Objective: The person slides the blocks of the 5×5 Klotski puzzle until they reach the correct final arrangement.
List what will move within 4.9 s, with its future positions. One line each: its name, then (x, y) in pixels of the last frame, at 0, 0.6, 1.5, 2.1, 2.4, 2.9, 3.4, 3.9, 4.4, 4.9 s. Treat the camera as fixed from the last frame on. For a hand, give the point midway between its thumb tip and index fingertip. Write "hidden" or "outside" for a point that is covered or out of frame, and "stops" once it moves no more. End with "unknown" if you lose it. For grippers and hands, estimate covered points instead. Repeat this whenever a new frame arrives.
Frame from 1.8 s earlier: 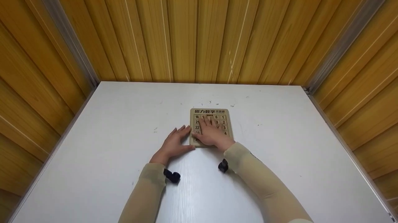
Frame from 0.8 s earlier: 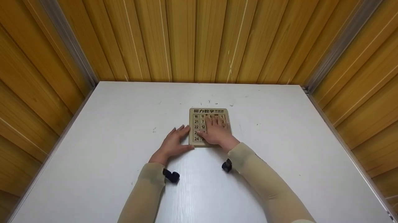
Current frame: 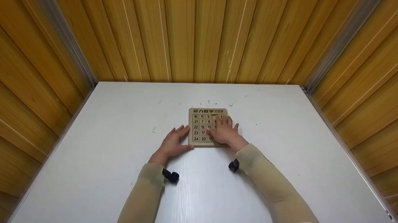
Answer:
right hand: (215, 123) (211, 124) (215, 125) (218, 135) (218, 132) (219, 139) unknown

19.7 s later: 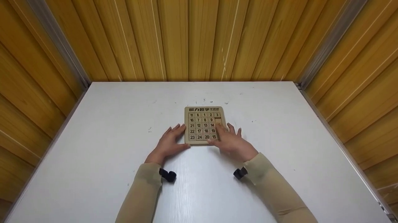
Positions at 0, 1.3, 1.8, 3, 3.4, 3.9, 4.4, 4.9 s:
right hand: (215, 133) (217, 140) (217, 138) (213, 145) (212, 149) (213, 149) (207, 150) (209, 149)

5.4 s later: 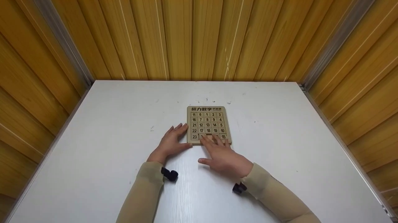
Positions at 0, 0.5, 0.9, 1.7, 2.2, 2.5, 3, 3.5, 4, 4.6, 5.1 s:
right hand: (203, 150) (205, 148) (197, 146) (199, 141) (196, 143) unknown

